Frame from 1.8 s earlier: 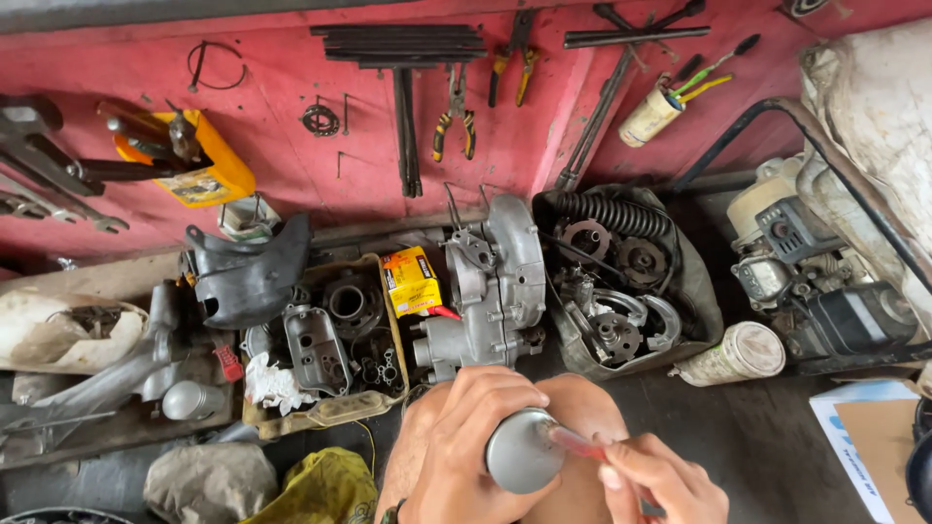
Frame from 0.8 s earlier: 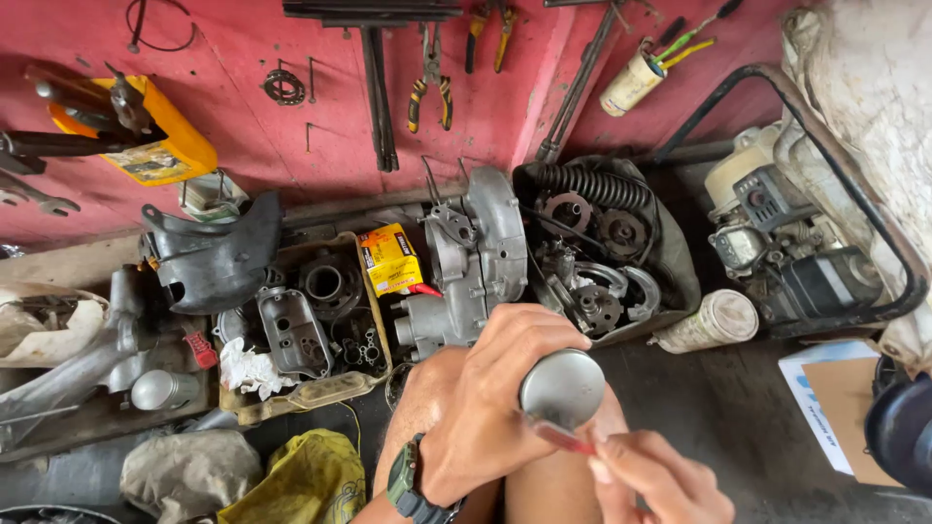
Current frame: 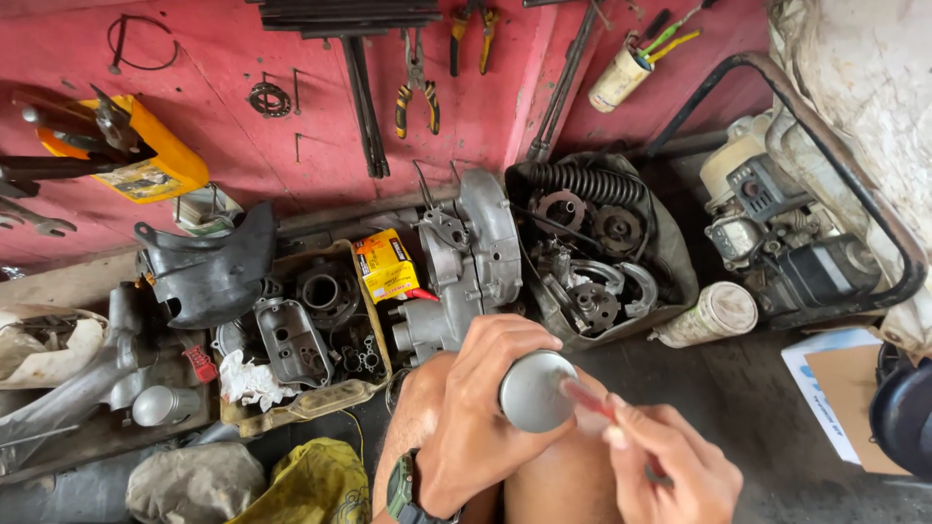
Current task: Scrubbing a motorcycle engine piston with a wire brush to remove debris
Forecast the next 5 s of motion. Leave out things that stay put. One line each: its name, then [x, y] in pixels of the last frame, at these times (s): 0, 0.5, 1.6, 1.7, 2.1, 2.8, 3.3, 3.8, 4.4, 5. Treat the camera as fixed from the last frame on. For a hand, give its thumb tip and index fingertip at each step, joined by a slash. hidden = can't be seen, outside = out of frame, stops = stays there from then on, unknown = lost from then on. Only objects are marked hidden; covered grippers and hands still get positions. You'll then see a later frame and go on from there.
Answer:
silver engine piston: [537, 392] [544, 399] [519, 400] [522, 399] [525, 403] [525, 413] stops
red-handled wire brush: [600, 406] [585, 426] [588, 403] [544, 449] [566, 439] [569, 440] [556, 461] [554, 459] [583, 428] [573, 435]
left hand: [580, 395]/[557, 351] [597, 414]/[563, 360] [555, 396]/[537, 358] [575, 422]/[537, 356] [575, 415]/[544, 362] [580, 424]/[544, 367] [573, 446]/[548, 370] [561, 435]/[545, 373] [577, 431]/[548, 373] [576, 431]/[549, 371]
right hand: [614, 420]/[613, 408] [601, 436]/[591, 444] [606, 419]/[601, 398] [576, 440]/[553, 433] [601, 453]/[578, 462] [598, 461]/[577, 467] [580, 468]/[564, 455] [574, 457]/[565, 449] [596, 435]/[584, 443] [602, 450]/[584, 452]

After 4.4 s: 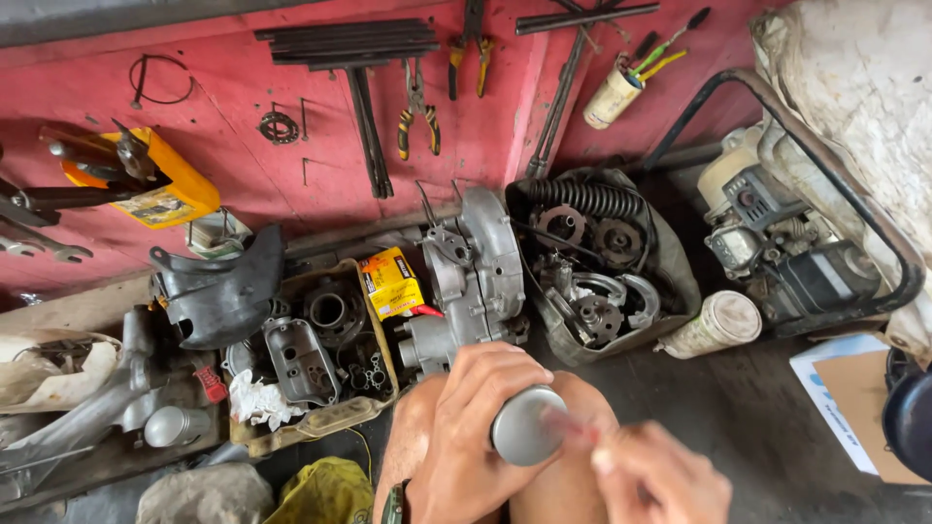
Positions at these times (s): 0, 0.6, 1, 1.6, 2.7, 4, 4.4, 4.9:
red-handled wire brush: [585, 435] [576, 443] [559, 464] [596, 420] [560, 445] [567, 441] [586, 417] [585, 433]
right hand: [598, 442]/[587, 450] [605, 458]/[587, 460] [595, 461]/[579, 447] [615, 434]/[609, 417] [590, 456]/[571, 468] [596, 459]/[576, 460] [606, 436]/[601, 414] [600, 440]/[598, 457]

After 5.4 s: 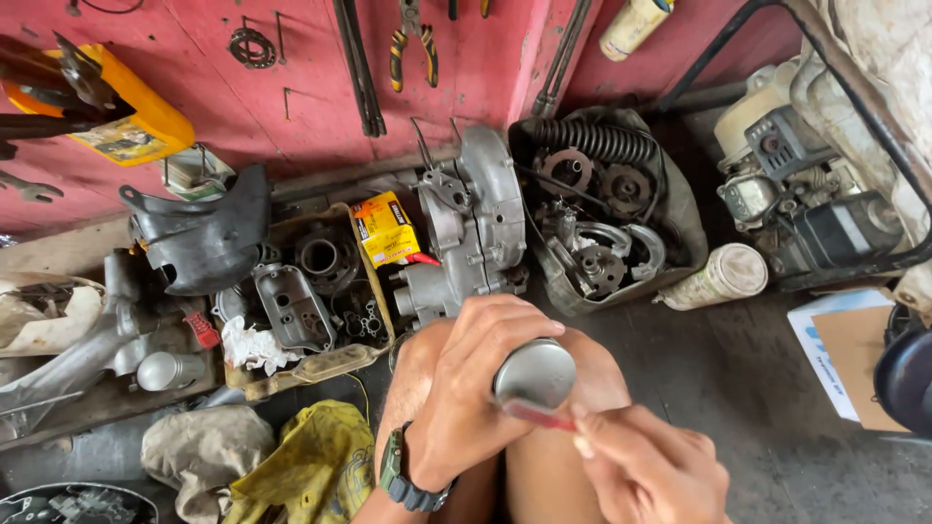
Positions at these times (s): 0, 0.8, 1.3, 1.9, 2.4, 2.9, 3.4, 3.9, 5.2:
red-handled wire brush: [559, 422] [589, 377] [591, 382] [562, 419] [576, 397] [587, 381] [594, 380] [588, 397] [580, 389]
left hand: [575, 388]/[555, 330] [564, 372]/[549, 337] [575, 391]/[559, 345] [573, 409]/[553, 343] [579, 395]/[555, 347] [572, 387]/[555, 347] [574, 392]/[558, 351] [582, 396]/[559, 343] [569, 390]/[546, 343]
right hand: [585, 426]/[577, 418] [611, 394]/[604, 375] [617, 395]/[604, 374] [617, 433]/[576, 435] [594, 401]/[590, 416] [616, 398]/[606, 381] [613, 398]/[607, 376] [605, 403]/[601, 414] [605, 402]/[598, 412]

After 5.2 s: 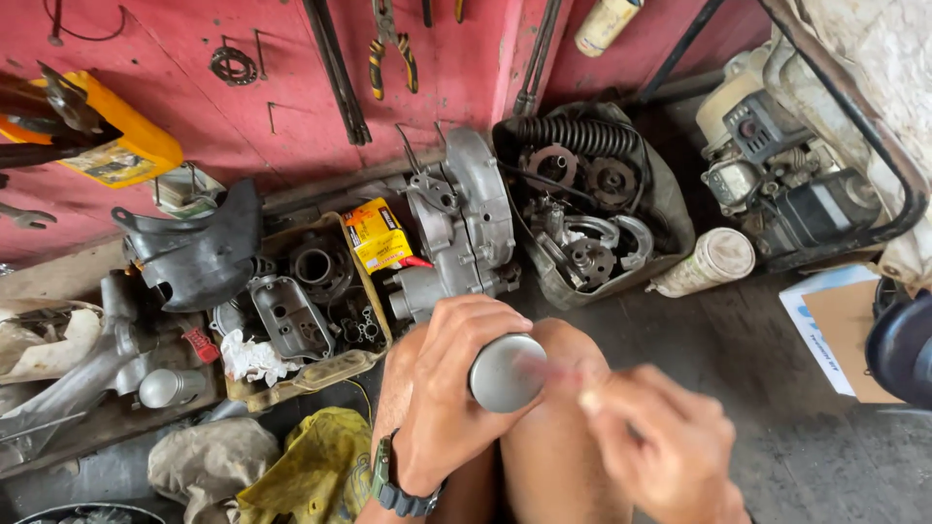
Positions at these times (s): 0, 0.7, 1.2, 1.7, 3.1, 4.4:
red-handled wire brush: [565, 376] [563, 381] [562, 387] [550, 410] [534, 425] [545, 414]
left hand: [552, 375]/[527, 332] [553, 379]/[527, 335] [566, 398]/[530, 339] [545, 399]/[528, 343] [555, 421]/[533, 343] [556, 423]/[532, 343]
right hand: [590, 386]/[583, 396] [594, 395]/[587, 379] [585, 388]/[579, 405] [598, 430]/[560, 429] [592, 402]/[552, 400] [588, 403]/[568, 401]

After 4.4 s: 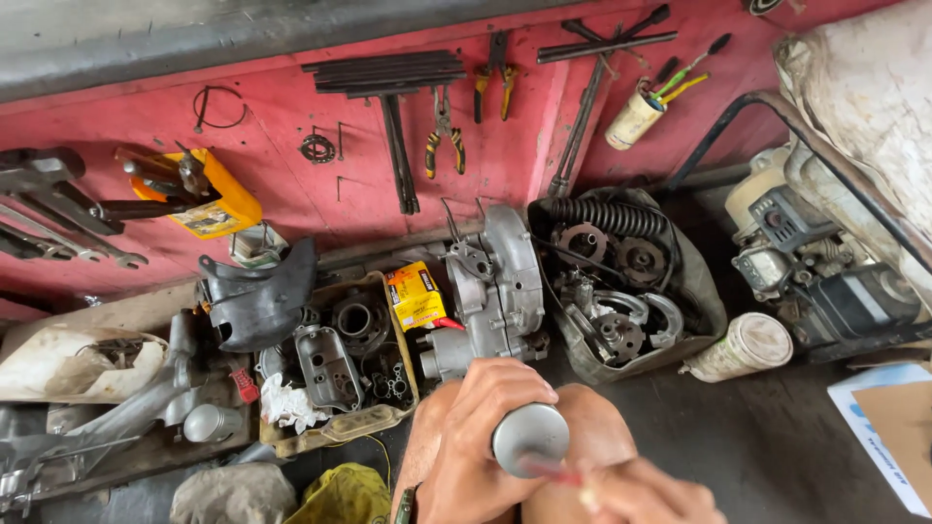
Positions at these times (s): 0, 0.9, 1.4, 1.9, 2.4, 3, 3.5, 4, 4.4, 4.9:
red-handled wire brush: [568, 477] [579, 472] [560, 489] [566, 471] [589, 448] [557, 492] [563, 481] [577, 460] [562, 485] [570, 478]
left hand: [574, 476]/[554, 402] [570, 459]/[554, 402] [572, 455]/[556, 400] [565, 462]/[553, 399] [574, 448]/[552, 398] [572, 475]/[553, 404] [567, 473]/[548, 399] [573, 453]/[549, 398] [568, 464]/[553, 407] [574, 475]/[553, 402]
right hand: [610, 471]/[590, 466] [621, 494]/[587, 488] [599, 494]/[572, 467] [597, 489]/[576, 492] [613, 453]/[603, 459] [607, 492]/[577, 479] [589, 486]/[573, 486] [601, 470]/[591, 470] [601, 495]/[576, 469] [608, 484]/[583, 484]

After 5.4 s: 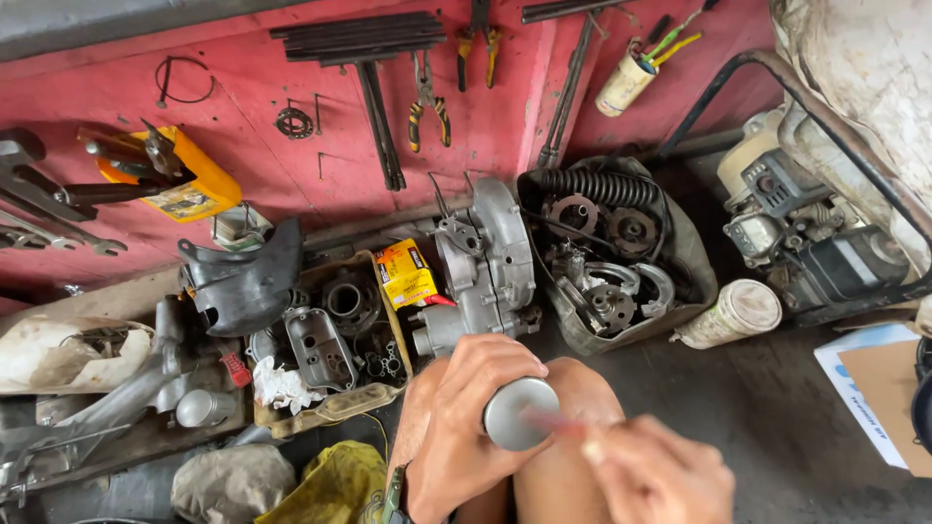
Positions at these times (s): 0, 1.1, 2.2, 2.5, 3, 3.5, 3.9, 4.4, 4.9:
red-handled wire brush: [569, 426] [543, 449] [554, 446] [550, 447] [567, 424] [584, 410] [565, 437] [586, 401] [569, 424]
right hand: [592, 439]/[585, 442] [573, 456]/[560, 440] [603, 465]/[569, 465] [585, 451]/[567, 462] [591, 437]/[591, 444] [612, 427]/[602, 404] [604, 444]/[580, 449] [608, 407]/[600, 396] [593, 426]/[587, 431]

